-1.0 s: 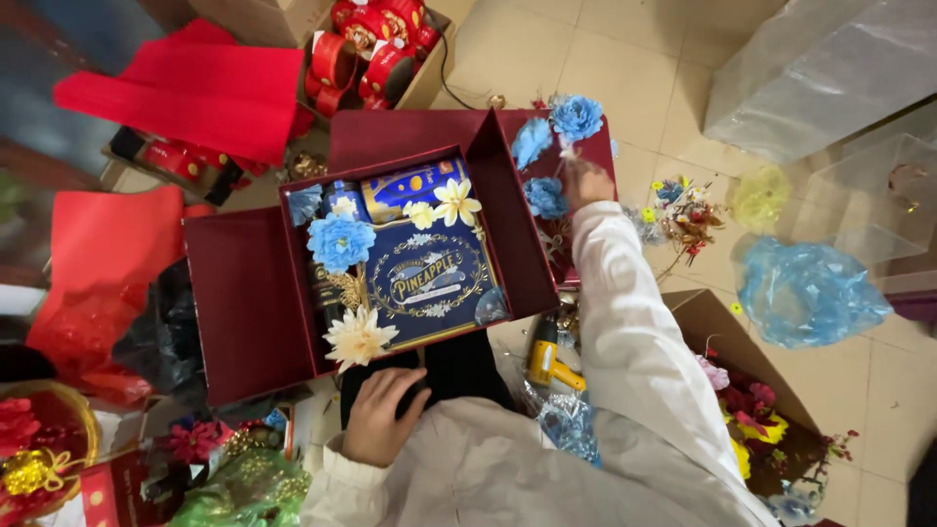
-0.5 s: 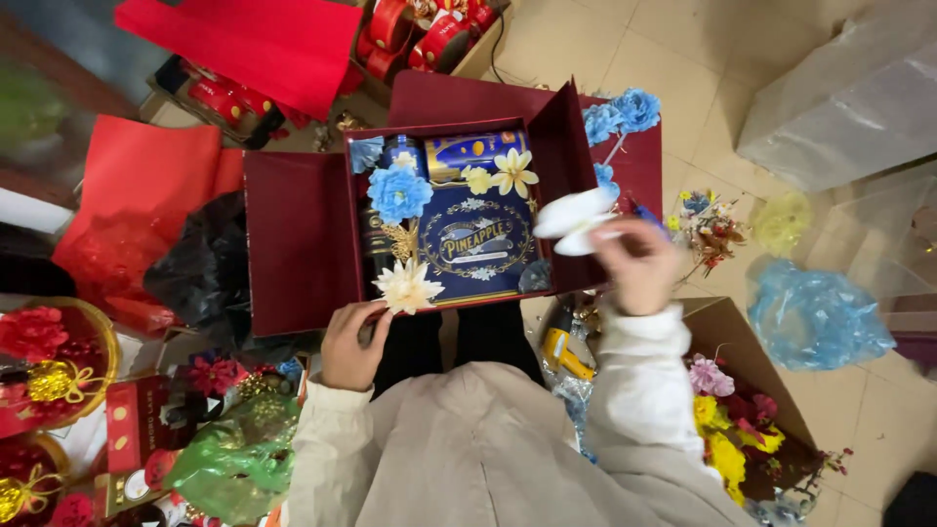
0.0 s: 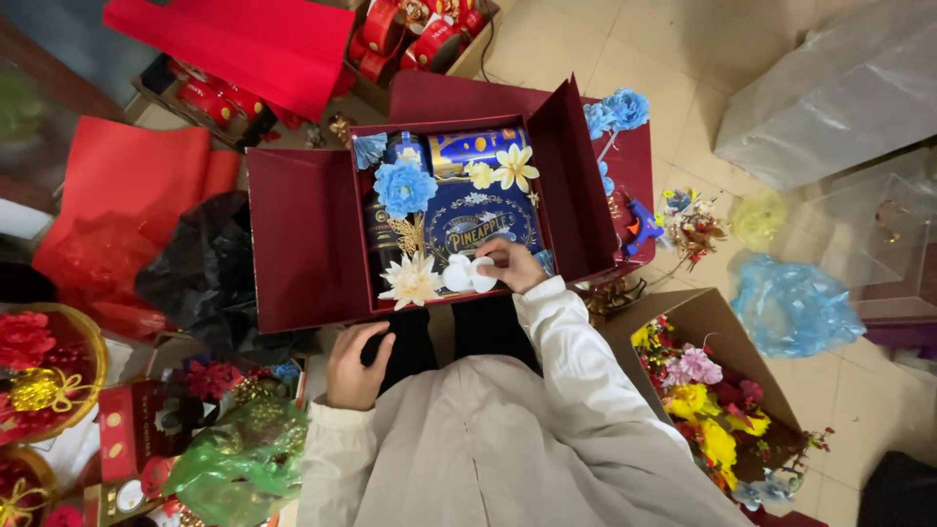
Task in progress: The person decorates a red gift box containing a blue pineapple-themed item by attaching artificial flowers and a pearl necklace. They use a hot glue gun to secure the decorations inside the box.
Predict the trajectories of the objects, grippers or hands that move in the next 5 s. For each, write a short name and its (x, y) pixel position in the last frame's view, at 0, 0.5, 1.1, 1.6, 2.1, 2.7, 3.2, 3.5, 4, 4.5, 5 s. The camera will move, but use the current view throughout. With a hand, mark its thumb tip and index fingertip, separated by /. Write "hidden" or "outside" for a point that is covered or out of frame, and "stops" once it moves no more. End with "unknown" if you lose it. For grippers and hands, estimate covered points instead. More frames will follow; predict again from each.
white artificial orchid flower: (468, 274) (466, 261) (416, 146) (417, 148) (417, 148) (412, 145) (513, 152) (681, 141) (603, 165) stops
left hand: (394, 334)/(388, 326) (410, 337)/(406, 327) (366, 347)/(358, 334) (368, 338)/(360, 326) (390, 315)/(400, 309) (372, 338)/(393, 335) (371, 353)/(382, 341) (407, 350)/(422, 338) (420, 358)/(435, 345) (451, 357)/(467, 346) (458, 361)/(469, 352)
right hand: (474, 271)/(474, 252) (476, 258)/(477, 245) (432, 144)/(433, 134) (485, 118)/(489, 111) (546, 315)/(539, 308) (424, 153)/(422, 142) (544, 192)/(533, 199) (714, 169)/(704, 167) (603, 215)/(606, 205) (620, 213)/(629, 196) (618, 294)/(615, 278)

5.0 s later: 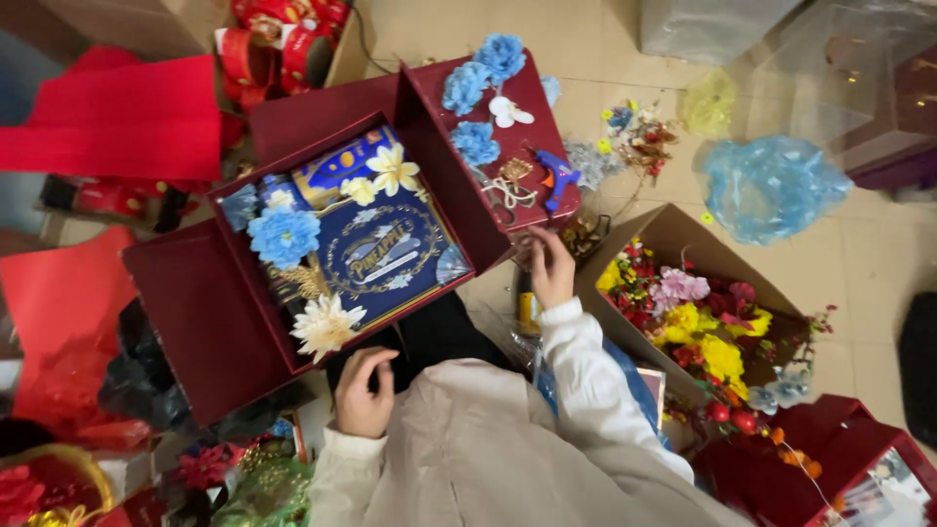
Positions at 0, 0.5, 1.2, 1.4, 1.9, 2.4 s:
blue plastic bag of silver decorations: (632, 395) (632, 395) (650, 419) (630, 446) (621, 418) (624, 399)
left hand: (386, 367)/(393, 356) (391, 347)/(406, 357) (613, 399)/(626, 390) (604, 421)/(612, 417) (588, 368)/(597, 365) (584, 434)/(575, 420)
right hand: (536, 245)/(528, 229) (542, 297)/(555, 273) (632, 440)/(626, 419) (611, 427)/(614, 414) (680, 430)/(712, 443) (636, 429)/(637, 428)

